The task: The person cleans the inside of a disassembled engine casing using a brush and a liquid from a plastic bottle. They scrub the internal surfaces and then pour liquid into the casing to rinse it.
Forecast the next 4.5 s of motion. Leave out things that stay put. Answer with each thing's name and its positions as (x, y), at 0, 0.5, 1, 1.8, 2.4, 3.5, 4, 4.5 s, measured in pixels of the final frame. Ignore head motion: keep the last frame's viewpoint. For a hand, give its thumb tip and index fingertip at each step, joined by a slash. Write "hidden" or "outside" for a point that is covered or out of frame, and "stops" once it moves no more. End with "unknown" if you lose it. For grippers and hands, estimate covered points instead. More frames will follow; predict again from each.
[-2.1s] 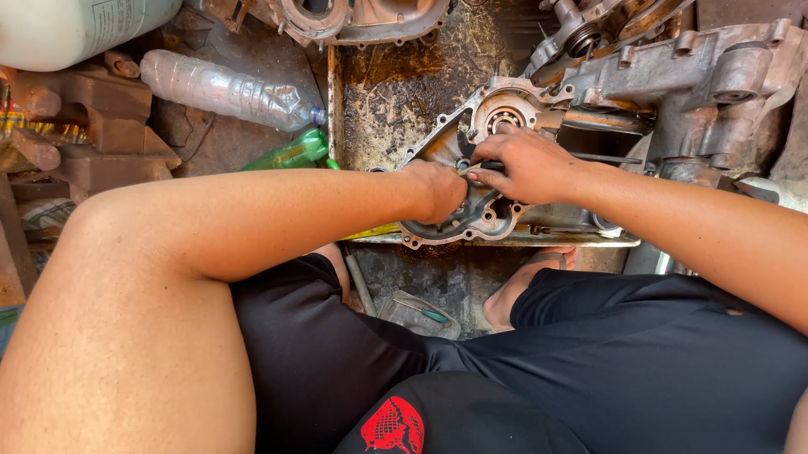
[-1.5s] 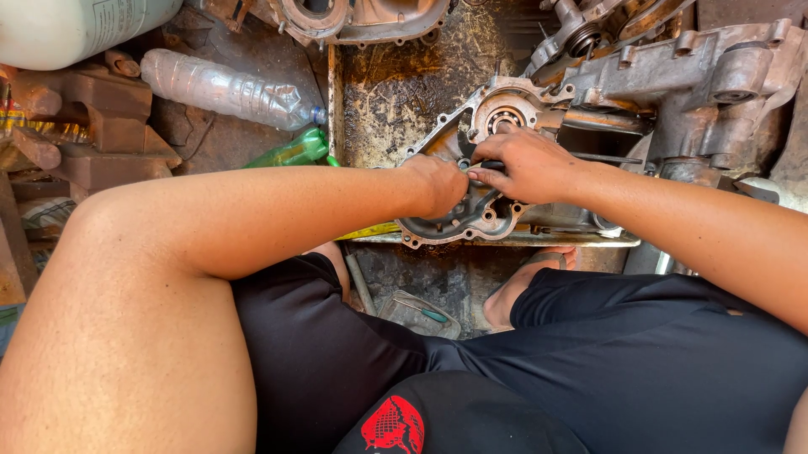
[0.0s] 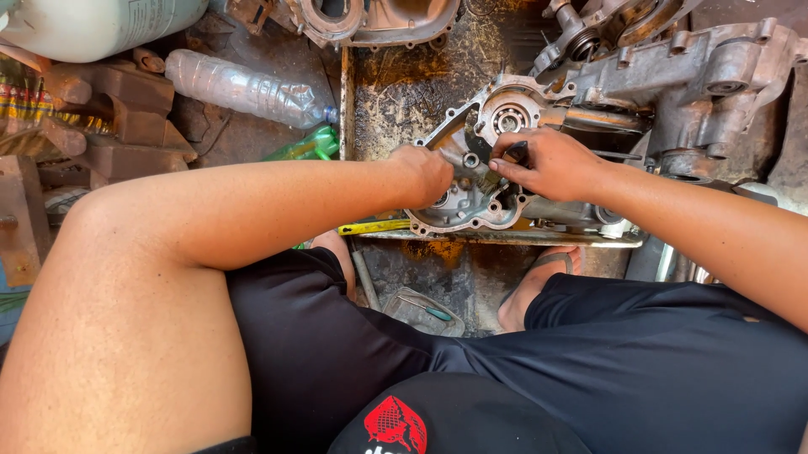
left hand: (432, 184)/(424, 187) (438, 185)/(434, 183) (442, 189)/(435, 182) (437, 194)/(437, 187) (443, 193)/(441, 189) (456, 177)/(451, 178) (446, 178)/(443, 176) (454, 171)/(448, 174)

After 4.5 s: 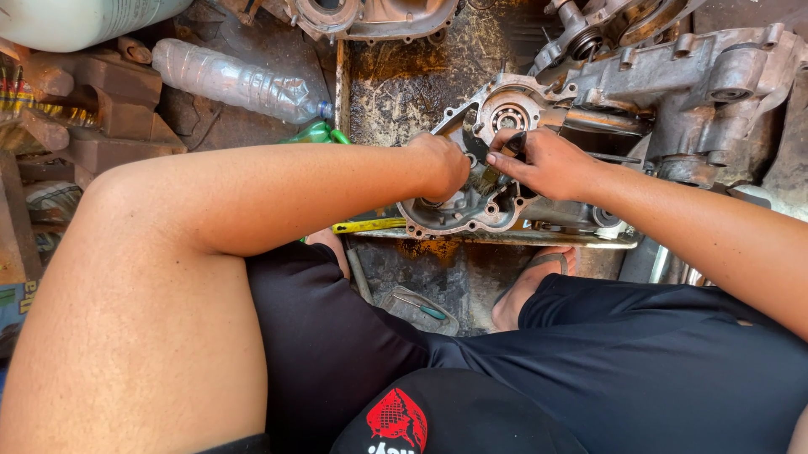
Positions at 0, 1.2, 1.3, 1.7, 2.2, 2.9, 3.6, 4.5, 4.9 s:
left hand: (451, 171)/(445, 173) (457, 189)/(449, 184) (457, 188)/(448, 185) (458, 185)/(448, 186) (456, 185)/(448, 186) (451, 175)/(443, 179) (451, 185)/(442, 171) (445, 190)/(438, 176) (440, 191)/(436, 182)

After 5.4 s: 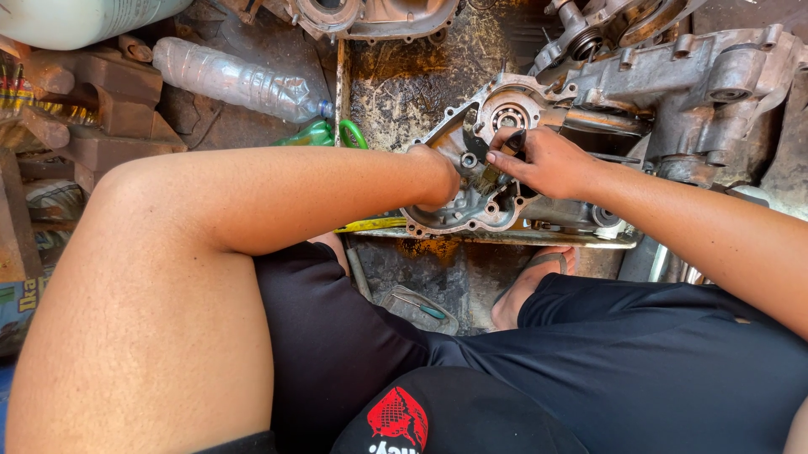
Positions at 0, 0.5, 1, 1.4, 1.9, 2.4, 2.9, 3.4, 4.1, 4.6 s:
left hand: (436, 190)/(438, 187) (440, 192)/(442, 195) (454, 185)/(452, 192) (454, 186)/(451, 185) (450, 174)/(452, 172) (443, 179)/(448, 171) (439, 182)/(444, 171) (434, 185)/(440, 179) (440, 189)/(444, 190) (451, 186)/(454, 191)

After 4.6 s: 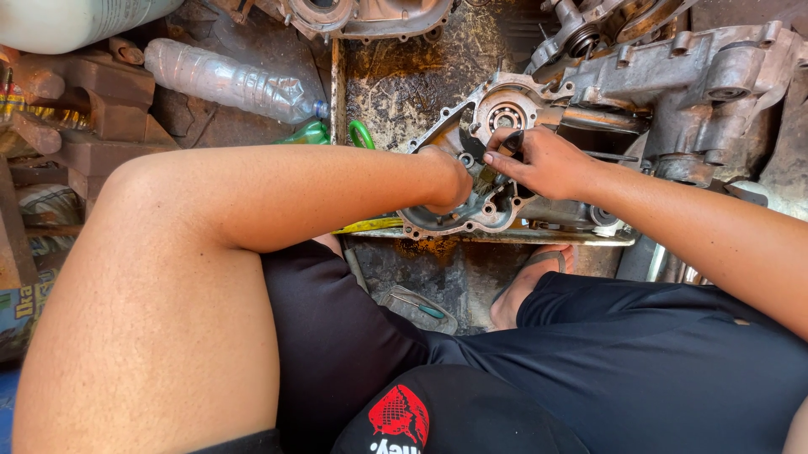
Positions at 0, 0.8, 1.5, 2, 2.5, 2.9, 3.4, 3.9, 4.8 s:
black-handled cleaning brush: (496, 164) (496, 163) (497, 163) (496, 164) (495, 165) (462, 199) (432, 184) (429, 187) (442, 184)
air blow gun with green coiled hose: hidden hidden hidden hidden (397, 180) (331, 127) (292, 110) (291, 142) (305, 125)
left hand: (447, 186)/(450, 191) (439, 182)/(441, 179) (431, 189)/(435, 184) (450, 183)/(445, 181) (386, 200)/(378, 191) (322, 149)/(332, 122) (296, 130)/(279, 125) (282, 155)/(273, 150) (297, 126)/(297, 117)
right hand: (489, 157)/(491, 160) (489, 154)/(491, 159) (488, 156)/(491, 159) (489, 155)/(491, 160) (480, 163)/(483, 168) (456, 210)/(454, 201) (438, 191)/(448, 196) (450, 209)/(445, 190) (436, 190)/(434, 190)

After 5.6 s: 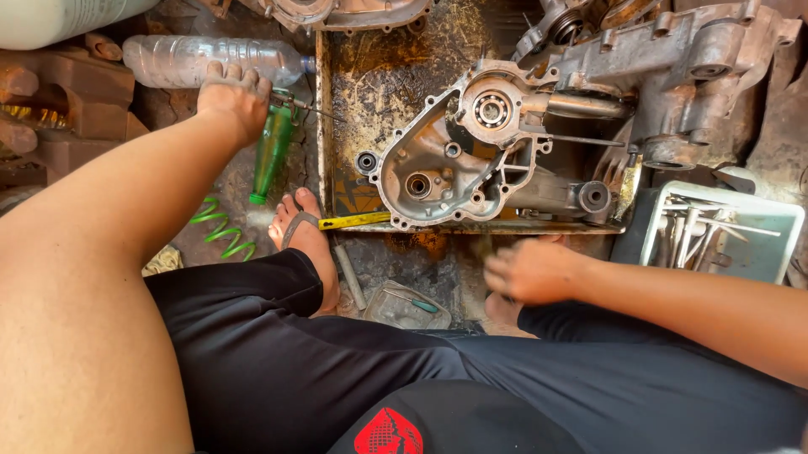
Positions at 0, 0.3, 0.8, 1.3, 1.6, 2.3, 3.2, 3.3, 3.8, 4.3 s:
black-handled cleaning brush: (476, 227) (487, 240) (483, 242) (543, 187) (499, 137) (444, 161) (448, 161) (440, 174) (427, 197) (417, 200)
left hand: (266, 107)/(267, 74) (265, 116)/(274, 61) (281, 111)/(290, 74) (407, 121)/(391, 121) (409, 156)/(393, 144) (399, 152)/(403, 130) (396, 155)/(396, 136) (397, 156)/(396, 138) (397, 153)/(393, 141) (397, 144)/(392, 140)
right hand: (500, 282)/(499, 277) (483, 251)/(480, 235) (482, 256)/(473, 237) (537, 206)/(523, 197) (490, 150)/(482, 136) (443, 173)/(445, 164) (443, 174)/(447, 161) (438, 190)/(445, 183) (424, 206)/(420, 201) (406, 205)/(404, 206)

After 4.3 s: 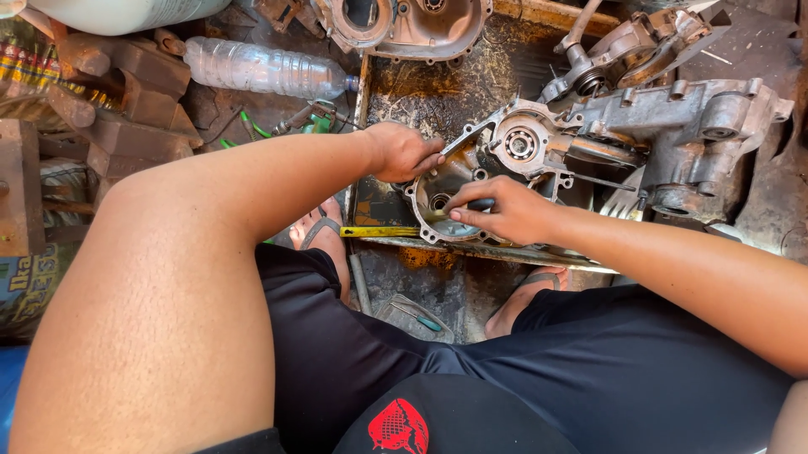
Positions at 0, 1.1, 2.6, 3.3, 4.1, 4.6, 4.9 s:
right hand: (450, 212)/(445, 214) (458, 214)/(466, 211) (469, 225)/(476, 222) (450, 210)/(451, 207) (462, 224)/(471, 221) (464, 209)/(467, 204) (457, 217)/(455, 214)

